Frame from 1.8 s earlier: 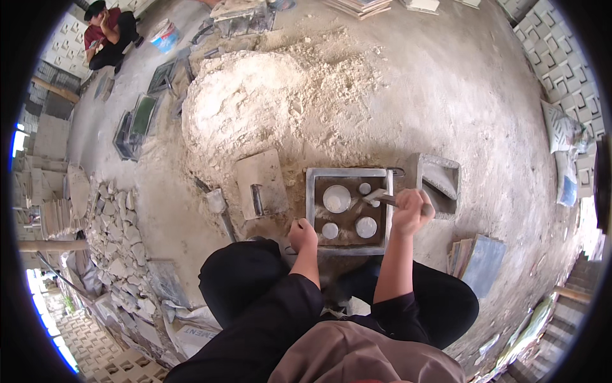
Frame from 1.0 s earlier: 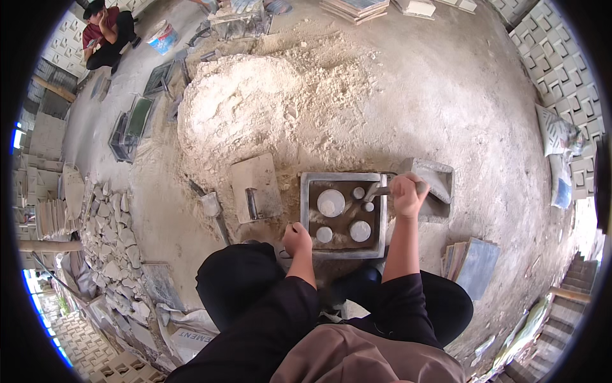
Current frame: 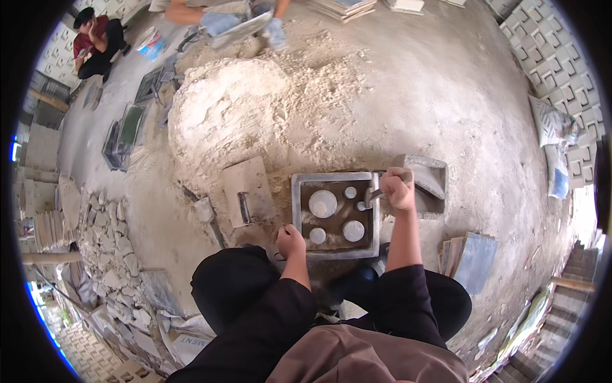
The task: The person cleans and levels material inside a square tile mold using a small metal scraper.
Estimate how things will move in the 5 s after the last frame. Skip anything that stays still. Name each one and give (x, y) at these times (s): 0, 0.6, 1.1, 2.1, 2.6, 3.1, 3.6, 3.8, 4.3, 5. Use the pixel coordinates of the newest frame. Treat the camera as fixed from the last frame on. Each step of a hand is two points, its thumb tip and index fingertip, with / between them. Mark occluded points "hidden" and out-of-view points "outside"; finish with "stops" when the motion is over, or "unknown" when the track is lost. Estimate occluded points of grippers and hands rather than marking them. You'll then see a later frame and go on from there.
small metal hammer-like tamping tool: (376, 194) (372, 214) (371, 227) (365, 228) (367, 228) (377, 218) (367, 223) (371, 224) (364, 219) (355, 206)
right hand: (389, 179)/(391, 188) (387, 208)/(384, 218) (397, 231)/(397, 245) (403, 223)/(393, 243) (403, 218)/(391, 240) (416, 185)/(405, 213) (408, 220)/(393, 238) (405, 229)/(394, 244) (392, 219)/(385, 232) (373, 172)/(372, 201)

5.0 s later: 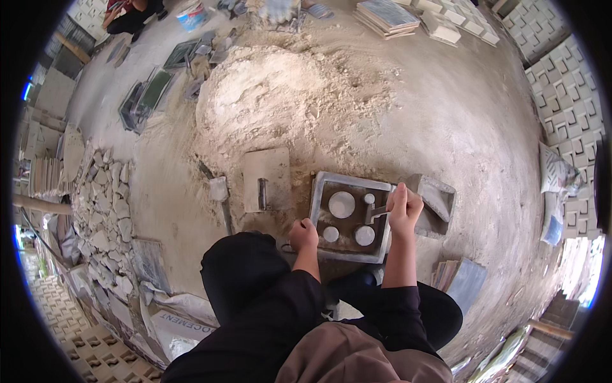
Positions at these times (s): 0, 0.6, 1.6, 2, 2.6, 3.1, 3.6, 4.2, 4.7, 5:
small metal hammer-like tamping tool: (380, 211) (378, 206) (388, 196) (375, 205) (388, 199) (387, 202) (412, 202) (428, 209) (426, 207) (411, 210)
left hand: (304, 220)/(304, 226) (305, 221)/(305, 226) (305, 221)/(305, 226) (305, 220)/(305, 225) (305, 220)/(305, 226) (303, 220)/(303, 225) (301, 219)/(300, 223) (293, 217)/(292, 220) stops
right hand: (402, 183)/(395, 209) (409, 175)/(398, 197) (437, 162)/(420, 183) (406, 175)/(395, 197) (439, 165)/(420, 184) (426, 173)/(414, 192) (449, 183)/(437, 205) (454, 187)/(443, 206) (445, 188)/(440, 203) (424, 178)/(419, 193)

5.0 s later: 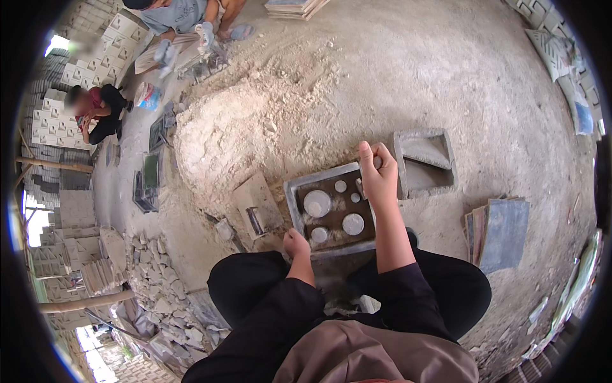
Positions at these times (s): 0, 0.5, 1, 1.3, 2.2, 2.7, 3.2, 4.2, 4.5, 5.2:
small metal hammer-like tamping tool: (363, 187) (366, 189) (361, 200) (354, 210) (344, 227) (345, 224) (337, 212) (334, 208) (326, 203) (340, 191)
right hand: (361, 146)/(367, 163) (383, 150)/(382, 170) (384, 171)/(381, 188) (381, 185)/(376, 204) (372, 234)/(374, 247) (382, 219)/(374, 235) (342, 196)/(352, 210) (357, 172)/(351, 190) (341, 159)/(341, 184) (367, 144)/(366, 170)

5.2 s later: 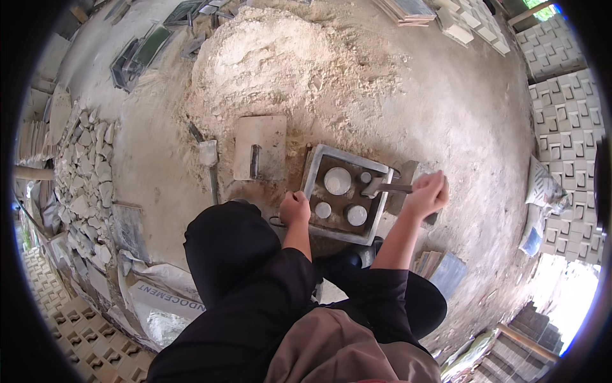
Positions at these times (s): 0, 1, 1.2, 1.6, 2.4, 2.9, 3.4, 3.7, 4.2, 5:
small metal hammer-like tamping tool: (392, 188) (388, 192) (391, 197) (387, 208) (360, 182) (371, 185) (389, 195) (390, 193) (385, 190) (416, 189)
right hand: (437, 170)/(427, 187) (431, 182)/(420, 195) (435, 190)/(426, 201) (439, 211)/(425, 222) (369, 185)/(375, 187) (389, 189)/(395, 192) (452, 196)/(417, 212) (433, 209)/(410, 211) (414, 200)/(404, 207) (477, 202)/(455, 217)

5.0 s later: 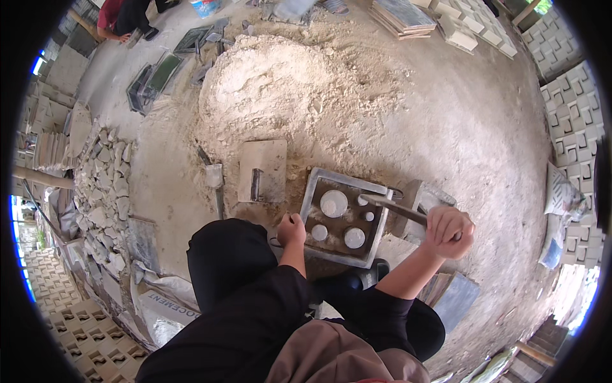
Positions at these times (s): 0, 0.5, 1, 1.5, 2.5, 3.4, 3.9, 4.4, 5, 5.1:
small metal hammer-like tamping tool: (402, 211) (384, 212) (379, 201) (382, 192) (373, 192) (379, 192) (382, 192) (382, 190) (388, 193) (393, 195)
right hand: (470, 222)/(447, 239) (403, 197)/(394, 225) (400, 186)/(392, 213) (405, 180)/(396, 205) (373, 208)/(377, 223) (355, 191)/(359, 205) (394, 193)/(393, 205) (396, 178)/(396, 195) (421, 177)/(411, 194) (432, 177)/(421, 195)

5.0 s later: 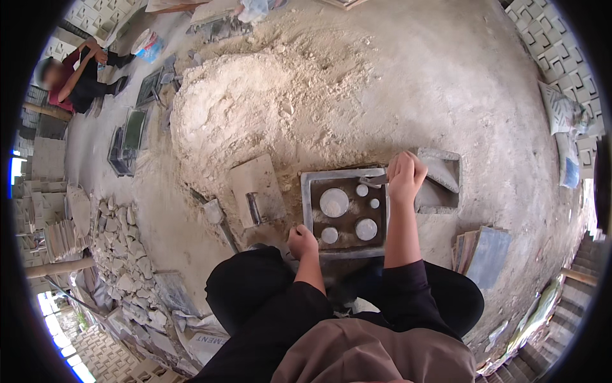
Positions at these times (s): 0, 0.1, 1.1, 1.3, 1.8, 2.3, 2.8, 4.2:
small metal hammer-like tamping tool: (377, 180) (383, 180) (386, 196) (386, 197) (373, 182) (358, 187) (332, 187) hidden
right hand: (407, 151)/(402, 173) (418, 148)/(412, 170) (419, 173)/(410, 191) (420, 171)/(410, 186) (393, 141)/(389, 162) (415, 179)/(391, 176) (331, 167)/(341, 180) (331, 182)/(339, 198)

